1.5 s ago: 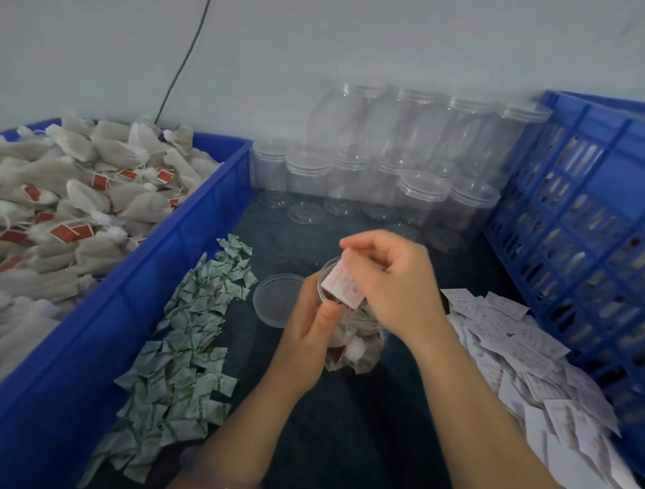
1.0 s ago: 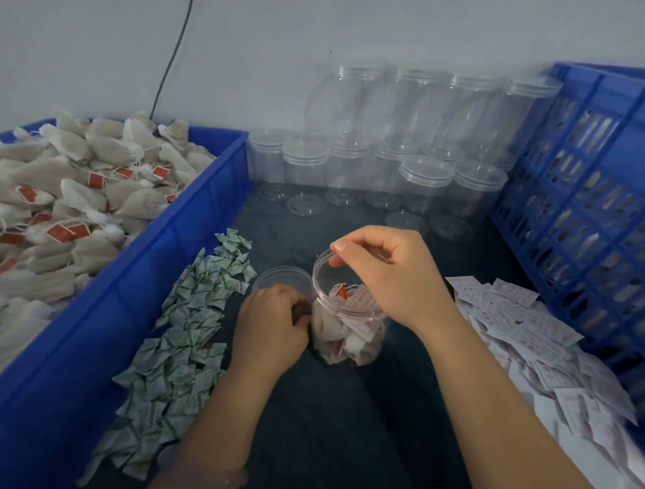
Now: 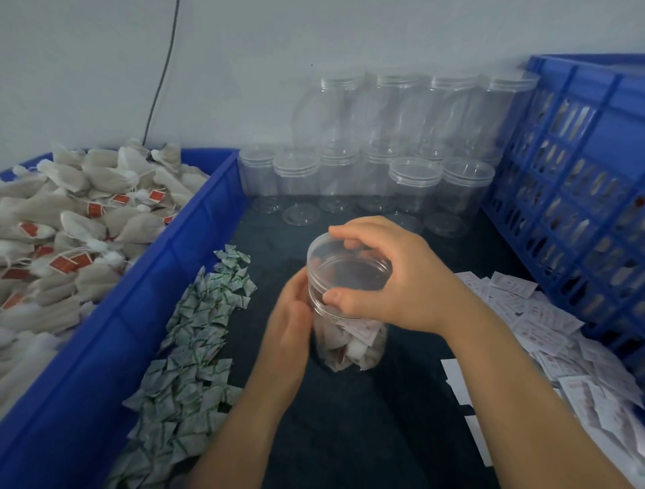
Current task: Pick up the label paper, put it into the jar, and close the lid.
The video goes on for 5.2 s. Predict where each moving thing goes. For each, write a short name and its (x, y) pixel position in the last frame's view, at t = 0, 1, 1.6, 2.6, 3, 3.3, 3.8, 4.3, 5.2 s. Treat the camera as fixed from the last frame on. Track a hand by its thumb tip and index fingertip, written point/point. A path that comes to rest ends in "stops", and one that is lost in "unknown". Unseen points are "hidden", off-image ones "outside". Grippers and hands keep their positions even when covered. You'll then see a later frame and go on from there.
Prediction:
clear round plastic lid: (349, 264) (350, 279) (352, 278) (351, 280) (348, 280) (345, 273) (346, 279) (343, 286) (348, 286)
left hand: (319, 281)/(330, 262) (376, 348)/(340, 275) (375, 343)/(339, 272) (376, 345)/(339, 273) (374, 343)/(339, 273) (374, 343)/(339, 274) (376, 344)/(338, 274) (369, 343)/(338, 276) (376, 347)/(341, 278)
right hand: (325, 299)/(319, 230) (337, 324)/(316, 260) (338, 316)/(319, 260) (359, 316)/(328, 257) (350, 320)/(325, 254) (315, 313)/(330, 258) (325, 323)/(297, 254) (319, 329)/(297, 260) (315, 334)/(331, 254)

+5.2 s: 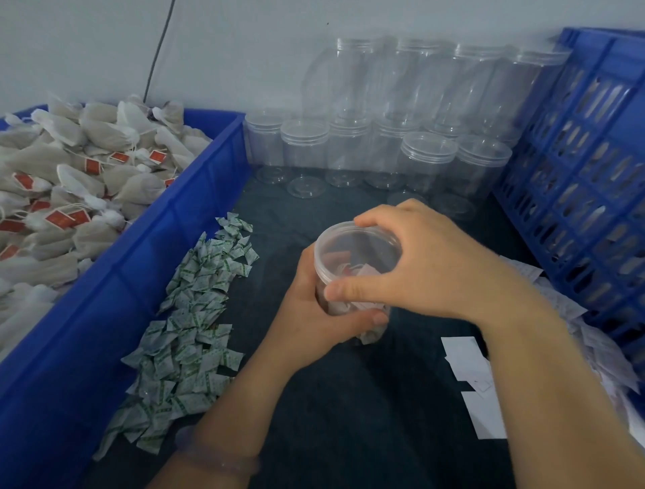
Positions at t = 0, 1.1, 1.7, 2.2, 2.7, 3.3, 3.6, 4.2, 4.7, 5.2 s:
clear round plastic lid: (359, 253) (351, 261) (345, 259) stops
left hand: (380, 320)/(347, 249) (375, 319)/(352, 258) (366, 317)/(354, 261) (370, 314)/(347, 256) (369, 309)/(347, 251) (367, 303)/(355, 266) (373, 304)/(366, 260) (370, 307)/(362, 257) (375, 302)/(351, 257) (372, 292)/(356, 266)
right hand: (323, 299)/(340, 223) (307, 307)/(299, 236) (295, 283)/(304, 233) (294, 282)/(305, 232) (291, 278)/(305, 226) (287, 275)/(306, 224) (289, 281)/(305, 225) (295, 287)/(304, 225) (298, 278)/(301, 229) (292, 274)/(304, 225)

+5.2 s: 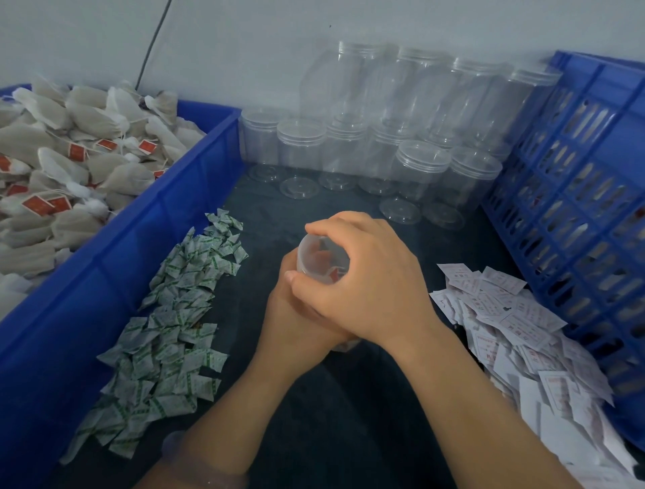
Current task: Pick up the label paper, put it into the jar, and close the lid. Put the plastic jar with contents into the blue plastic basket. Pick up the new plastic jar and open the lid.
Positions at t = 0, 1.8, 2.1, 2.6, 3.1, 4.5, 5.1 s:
filled clear plastic jar: (336, 294) outside outside outside outside hidden hidden
clear round plastic lid: (337, 258) hidden outside hidden hidden hidden hidden

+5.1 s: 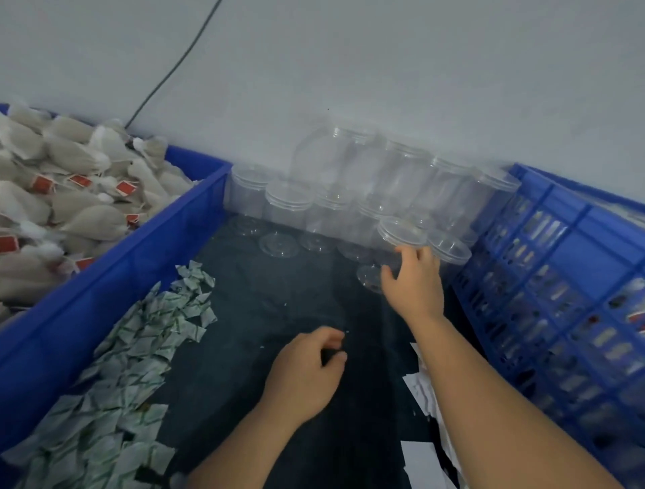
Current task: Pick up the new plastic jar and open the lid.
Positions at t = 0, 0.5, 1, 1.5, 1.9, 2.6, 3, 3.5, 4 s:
clear plastic jar: (390, 254) (397, 256) (384, 264) (378, 286) (336, 344) (322, 380) (345, 394) (350, 401) (334, 378)
clear round plastic lid: (402, 233) (408, 229) (397, 238) (392, 257) (347, 305) (331, 341) (376, 385) (383, 388) (378, 362)
left hand: (343, 348)/(348, 329) (414, 231)/(386, 210) (419, 263)/(383, 221) (402, 288)/(375, 245) (369, 350)/(336, 289) (345, 403)/(316, 324) (377, 444)/(345, 326) (373, 469)/(374, 344) (355, 433)/(321, 326)
right hand: (385, 264)/(398, 249) (391, 258)/(412, 246) (373, 262)/(410, 249) (350, 292)/(393, 268) (298, 362)/(351, 305) (339, 382)/(336, 335) (335, 418)/(375, 339) (351, 407)/(383, 339) (372, 399)/(411, 333)

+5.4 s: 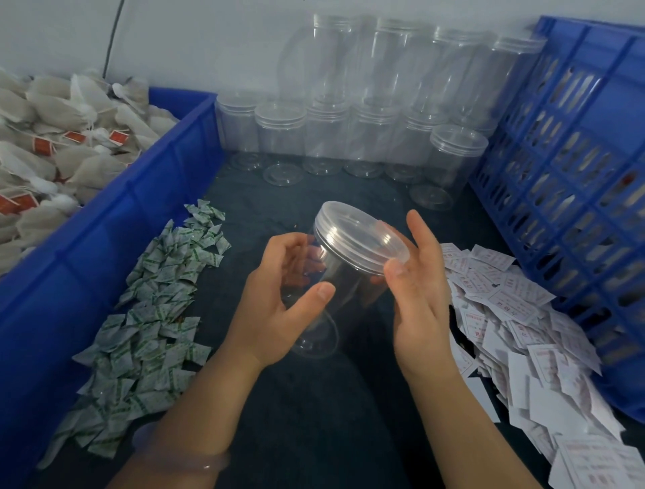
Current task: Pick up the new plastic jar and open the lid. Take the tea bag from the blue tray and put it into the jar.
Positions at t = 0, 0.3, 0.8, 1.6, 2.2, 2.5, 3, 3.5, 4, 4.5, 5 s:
clear plastic jar: (338, 285) (339, 285) (340, 288) (329, 327) (289, 260) (280, 246) (309, 265) (305, 272) (316, 282) (173, 251) (187, 256)
clear round plastic lid: (362, 235) (363, 236) (368, 242) (370, 251) (392, 252) (375, 264) (377, 259) (363, 270) stops
left hand: (330, 280)/(318, 239) (329, 279)/(318, 239) (334, 285)/(323, 240) (311, 265)/(365, 300) (260, 214)/(313, 228) (245, 212)/(279, 220) (317, 283)/(291, 220) (234, 232)/(301, 231) (256, 210)/(262, 185) (63, 133)/(92, 133) (71, 199)/(56, 217)
right hand: (381, 262)/(405, 211) (374, 269)/(404, 209) (358, 275)/(397, 208) (393, 259)/(362, 248) (430, 239)/(362, 264) (382, 249)/(360, 272) (380, 259)/(374, 269) (277, 345)/(316, 250) (271, 350)/(322, 241) (145, 315)/(191, 211) (148, 318)/(201, 219)

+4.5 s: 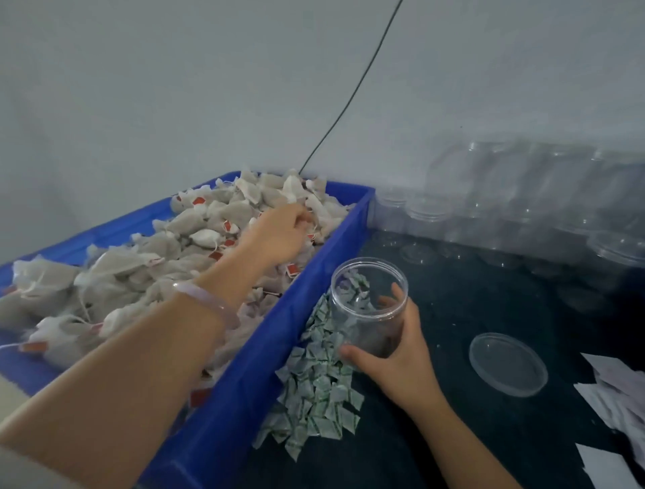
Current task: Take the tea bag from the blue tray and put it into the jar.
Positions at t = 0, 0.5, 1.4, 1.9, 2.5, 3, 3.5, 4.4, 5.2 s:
tea bag with red tag: hidden (273, 265) (366, 290) (378, 340) stops
tea bag with red tag: hidden hidden hidden hidden hidden (321, 234) (358, 327) stops
tea bag with red tag: (260, 231) (260, 231) (260, 231) (260, 231) (260, 231) (260, 231) (260, 231) (262, 225) (372, 264)
left hand: (304, 222)/(314, 220) (281, 258)/(273, 269) (383, 280)/(370, 270) (387, 275)/(395, 280) (247, 260)/(237, 258) (321, 227)/(316, 220) (398, 292)/(401, 297) (273, 234)/(262, 228) (377, 263)/(371, 252)

